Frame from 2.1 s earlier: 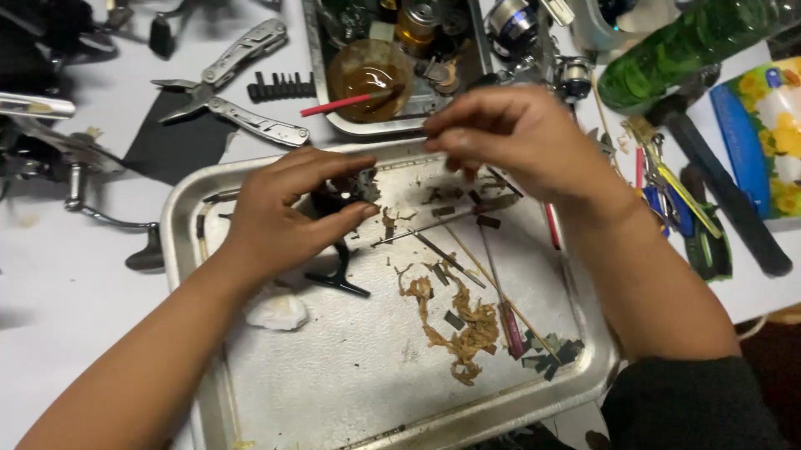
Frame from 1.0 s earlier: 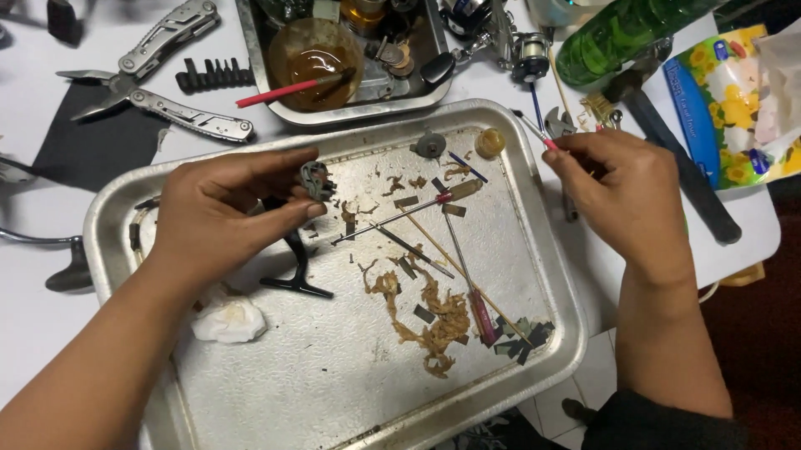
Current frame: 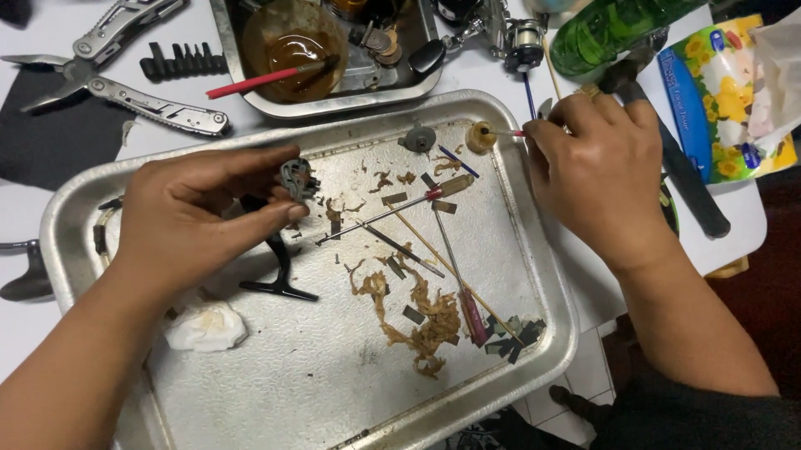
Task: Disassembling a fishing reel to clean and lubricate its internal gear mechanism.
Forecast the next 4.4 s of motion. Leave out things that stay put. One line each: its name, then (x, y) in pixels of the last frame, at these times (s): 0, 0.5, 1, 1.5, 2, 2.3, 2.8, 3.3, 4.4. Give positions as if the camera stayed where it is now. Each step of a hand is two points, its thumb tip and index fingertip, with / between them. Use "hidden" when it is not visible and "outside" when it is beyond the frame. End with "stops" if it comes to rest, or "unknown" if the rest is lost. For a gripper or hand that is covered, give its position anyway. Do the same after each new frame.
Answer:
small pink-handled paintbrush: (526, 134) (534, 134) (505, 140) (364, 167) (346, 174) (337, 182) (327, 189) (325, 195) (374, 167)
left hand: (303, 219)/(293, 152) (304, 216)/(297, 153) (309, 214)/(302, 150) (307, 217)/(308, 154) stops
right hand: (524, 128)/(532, 128) (545, 124)/(549, 131) (521, 138)/(519, 137) (392, 142)/(397, 145) (375, 150)/(382, 150) (370, 157)/(370, 162) (362, 146)/(374, 174) (354, 158)/(370, 179) (400, 156)/(408, 142)

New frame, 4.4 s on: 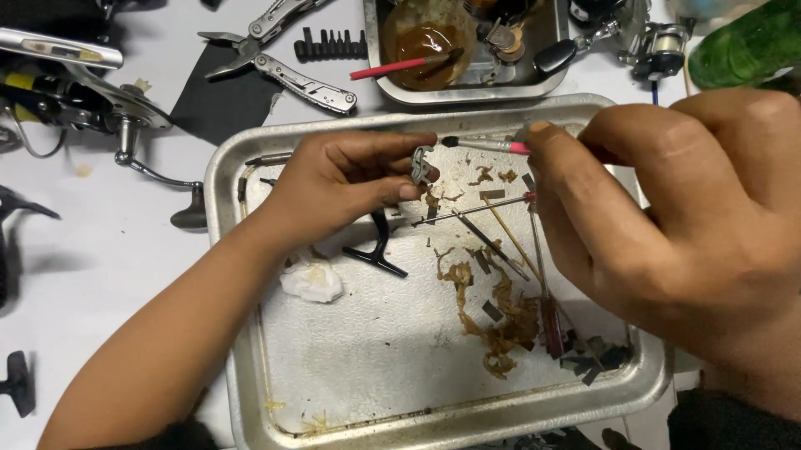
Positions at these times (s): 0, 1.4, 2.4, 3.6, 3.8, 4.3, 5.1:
small pink-handled paintbrush: (519, 148) (474, 176) (475, 188) (485, 158) (524, 147) (665, 168) (613, 186)
left hand: (416, 197)/(430, 140) (415, 202)/(426, 148) (417, 205)/(430, 150) (418, 202)/(431, 147) (419, 201)/(432, 148) (407, 195)/(417, 141) (410, 187)/(416, 131)
right hand: (536, 143)/(546, 130) (479, 157)/(504, 173) (478, 162)/(508, 186) (487, 133)/(517, 165) (531, 131)/(552, 144) (681, 176)/(677, 169) (610, 187)/(630, 183)

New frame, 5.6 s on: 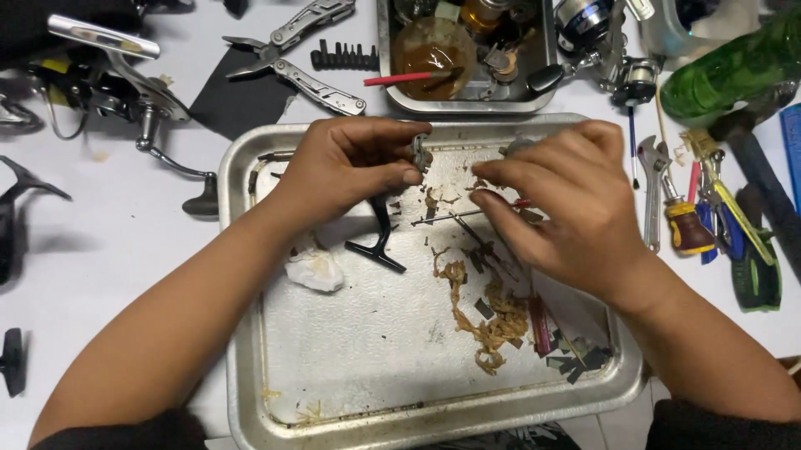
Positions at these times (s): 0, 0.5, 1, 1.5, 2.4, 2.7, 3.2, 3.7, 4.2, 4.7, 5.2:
small gray metal slider block: (421, 151) (413, 136) (450, 118) (450, 130) (434, 145) (431, 147) (440, 142) (448, 149) (451, 144) (468, 140) (489, 131)
black fishing reel body: (378, 200) (378, 200) (378, 200) (378, 200) (395, 166) (398, 162) (424, 159) (431, 168) stops
left hand: (418, 182)/(426, 131) (413, 164)/(420, 122) (376, 97)/(388, 103) (337, 182)/(315, 179) (378, 156)/(375, 163) (377, 160)/(388, 147) (397, 151)/(405, 132) (406, 172)/(418, 147) (408, 170)/(421, 152) stops
right hand: (473, 196)/(482, 178) (414, 140)/(434, 142) (465, 113)/(466, 121) (463, 128)/(465, 122) (445, 150)/(451, 137) (445, 153)/(453, 141) (455, 149)/(459, 135) (460, 146)/(462, 141) (464, 144)/(469, 138) (479, 140)/(482, 135) (499, 123)/(492, 117)

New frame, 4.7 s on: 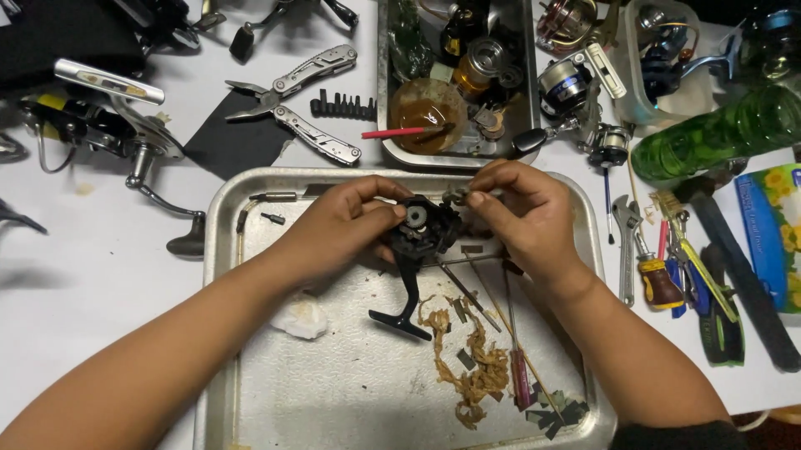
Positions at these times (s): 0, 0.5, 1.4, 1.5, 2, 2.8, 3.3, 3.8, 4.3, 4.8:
small gray metal slider block: (458, 196) (478, 190) (461, 191) (454, 194) (418, 204) (417, 206) (418, 209) (417, 211) (417, 218) (414, 229)
right hand: (469, 197)/(471, 192) (488, 183)/(481, 177) (471, 187)/(470, 185) (466, 193)/(464, 191) (436, 200)/(436, 198) (435, 203)/(442, 195) (433, 205)/(440, 200) (431, 201)/(441, 203) (434, 218)/(430, 200) (424, 226)/(425, 218)

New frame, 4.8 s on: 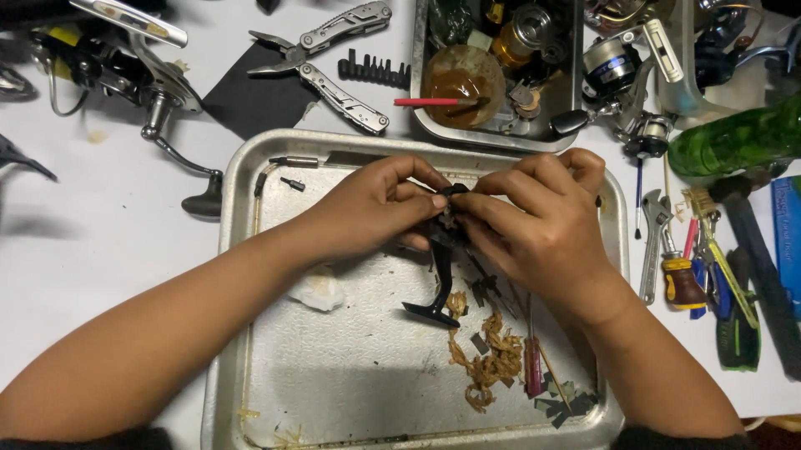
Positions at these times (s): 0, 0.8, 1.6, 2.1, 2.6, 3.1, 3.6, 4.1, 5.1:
small gray metal slider block: (447, 207) (450, 199) (449, 197) (441, 198) (435, 200) (438, 199) (444, 200) (457, 192) (454, 196)
black fishing reel body: (448, 219) (448, 215) (446, 214) (448, 210) (446, 212) (447, 213) (452, 212) (468, 202) (464, 209)
right hand: (457, 205)/(460, 196) (456, 201)/(471, 195) (459, 204)/(468, 193) (455, 240)/(466, 183) (448, 243)/(461, 186) (453, 242)/(466, 188) (455, 245)/(469, 194) (455, 235)/(482, 181) (453, 242)/(476, 188)

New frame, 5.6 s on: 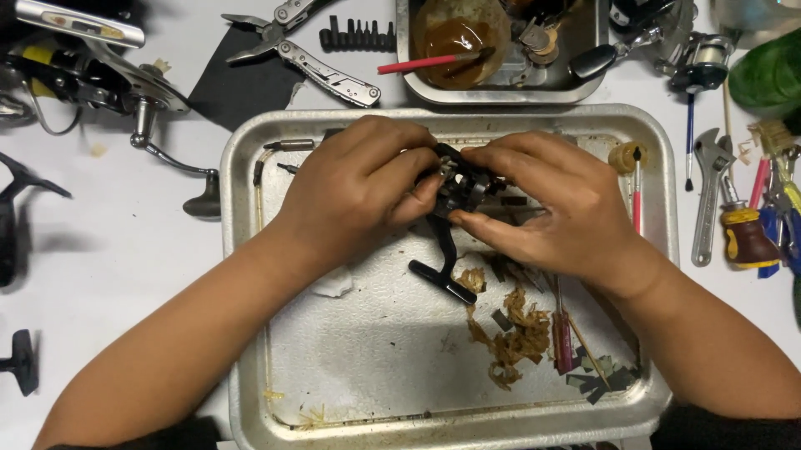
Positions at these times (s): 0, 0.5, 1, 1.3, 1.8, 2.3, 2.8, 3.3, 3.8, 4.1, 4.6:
small gray metal slider block: (446, 169) (446, 177) (448, 179) (447, 175) (442, 167) (411, 137) (406, 132) (406, 142) (413, 143) (420, 146) (426, 152)
black fishing reel body: (461, 183) (459, 188) (460, 186) (462, 185) (460, 180) (422, 148) (417, 144) (421, 153) (426, 154) (435, 158) (442, 163)
metal reel main shaft: (505, 258) (505, 258) (505, 258) (505, 258) (505, 258) (505, 258) (478, 230) (535, 197) (503, 172) (487, 170) (482, 169)
left hand: (440, 172)/(427, 160) (444, 177)/(428, 162) (446, 182)/(429, 166) (436, 174)/(432, 162) (431, 161)/(440, 110) (404, 142)/(412, 122) (400, 140)/(403, 122) (405, 156)/(415, 131) (409, 156)/(413, 133) (413, 156)/(421, 134) (418, 160)/(426, 138)
right hand: (451, 218)/(470, 157) (449, 220)/(465, 158) (451, 219)/(463, 157) (454, 218)/(470, 154) (460, 222)/(475, 150) (599, 111)/(604, 81) (487, 239)/(502, 245) (542, 214)/(533, 209) (508, 170)/(501, 171) (489, 173)/(484, 168) (489, 175)/(490, 168)

